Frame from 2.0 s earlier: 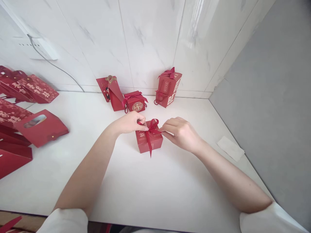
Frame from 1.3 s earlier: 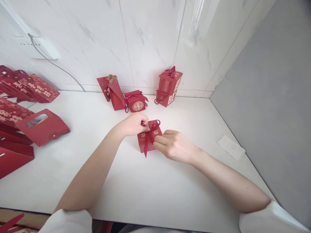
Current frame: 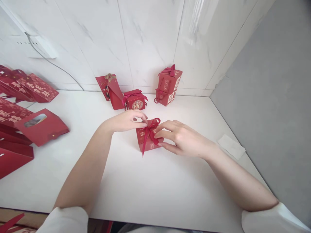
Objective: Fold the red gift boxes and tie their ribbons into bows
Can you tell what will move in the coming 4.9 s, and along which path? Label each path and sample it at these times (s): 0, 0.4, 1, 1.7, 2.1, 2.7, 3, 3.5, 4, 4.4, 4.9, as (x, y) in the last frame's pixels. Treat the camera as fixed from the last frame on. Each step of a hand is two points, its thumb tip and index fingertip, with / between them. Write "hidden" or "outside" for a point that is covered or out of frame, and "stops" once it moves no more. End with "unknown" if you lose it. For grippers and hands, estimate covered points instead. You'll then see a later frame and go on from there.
left hand: (148, 126)/(148, 126) (150, 129)/(147, 130) (149, 129)/(147, 131) (142, 121)/(142, 119) (140, 125)/(138, 128) (151, 130)/(136, 131) (151, 131)/(135, 127) (151, 131)/(135, 127) (150, 126)/(141, 131) (144, 124)/(143, 129) (147, 124)/(146, 132)
right hand: (161, 144)/(157, 141) (158, 148)/(155, 143) (162, 136)/(162, 145) (161, 134)/(164, 137) (159, 131)/(156, 130) (148, 159)/(139, 153) (152, 159)/(139, 159) (154, 156)/(139, 160) (160, 146)/(150, 148) (155, 107)/(153, 119) (154, 121)/(156, 130)

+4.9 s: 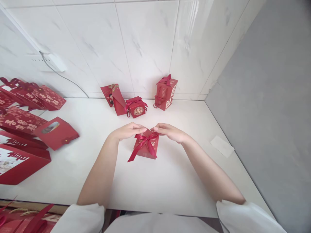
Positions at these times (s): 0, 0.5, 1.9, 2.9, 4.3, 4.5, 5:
red gift box with ribbon bow: (147, 144) (147, 142) (146, 141) (148, 141) (158, 134) (159, 130) (163, 125)
left hand: (148, 130)/(147, 137) (143, 132)/(144, 138) (145, 135)/(143, 141) (150, 139)/(148, 140) (153, 139)/(148, 123) (154, 138)/(150, 124) (149, 140)/(153, 122)
right hand: (154, 128)/(156, 135) (156, 129)/(158, 139) (155, 135)/(155, 142) (155, 134)/(156, 141) (174, 123)/(167, 119) (168, 123)/(165, 118) (169, 121)/(159, 122)

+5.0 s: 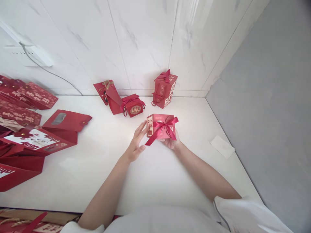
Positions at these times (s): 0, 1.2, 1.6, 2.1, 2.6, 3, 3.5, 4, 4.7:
red gift box with ribbon bow: (161, 127) (148, 133) stops
left hand: (147, 145)/(150, 125) (142, 133)/(138, 123) (143, 134)/(137, 123) (141, 136)/(137, 122) (142, 136)/(137, 123) (141, 136)/(137, 123) (140, 134)/(137, 124) (141, 137)/(139, 125) (141, 135)/(140, 134)
right hand: (168, 121)/(158, 122) (159, 128)/(152, 125) stops

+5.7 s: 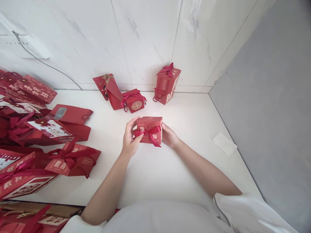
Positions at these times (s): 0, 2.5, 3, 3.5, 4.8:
red gift box with ribbon bow: (149, 130) (147, 152) (147, 152) (147, 152) (152, 116)
stack of red double-happiness gift boxes: hidden outside (44, 115) (56, 103) (58, 101)
small red gift box with cream label: (75, 161) (75, 161) (85, 125) (99, 112) (99, 112)
left hand: (144, 132)/(138, 118) (45, 151)/(33, 148) (54, 128)/(37, 134) (65, 115)/(64, 112) (156, 126)/(144, 110)
right hand: (161, 123)/(153, 122) (155, 131)/(153, 136) (154, 130)/(152, 135) (154, 129)/(152, 135) (168, 118)/(160, 112)

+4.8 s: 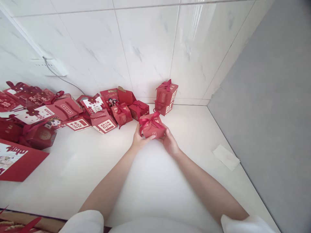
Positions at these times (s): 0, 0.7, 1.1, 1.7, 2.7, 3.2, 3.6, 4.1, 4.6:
red gift box with ribbon bow: (152, 127) (154, 127) (154, 127) (156, 122) (155, 124) (155, 124) (156, 123) (152, 121) (161, 132)
left hand: (155, 137)/(144, 120) (145, 128)/(147, 121) (144, 129)/(146, 120) (148, 131)/(145, 121) (146, 131)/(145, 120) (146, 130)/(147, 120) (146, 130)/(149, 120) (149, 131)/(142, 119) (156, 147)/(150, 128)
right hand: (167, 129)/(160, 123) (162, 131)/(161, 121) (162, 130)/(161, 121) (160, 131)/(168, 119) (163, 129)/(161, 120) (163, 130)/(163, 120) (164, 129)/(163, 120) (161, 132)/(163, 121) (161, 137)/(164, 129)

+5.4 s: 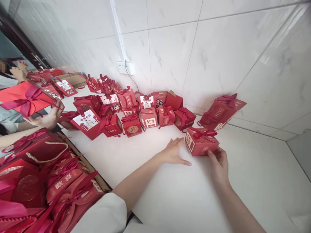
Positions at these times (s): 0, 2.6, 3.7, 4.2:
red gift box with ribbon bow: (201, 142) (206, 145) (150, 96) hidden
left hand: (191, 167)/(186, 138) (198, 158)/(195, 142) (150, 102)/(145, 98) unknown
right hand: (209, 150)/(214, 146) (226, 144)/(217, 134) (218, 146)/(210, 141) (216, 146)/(210, 141)

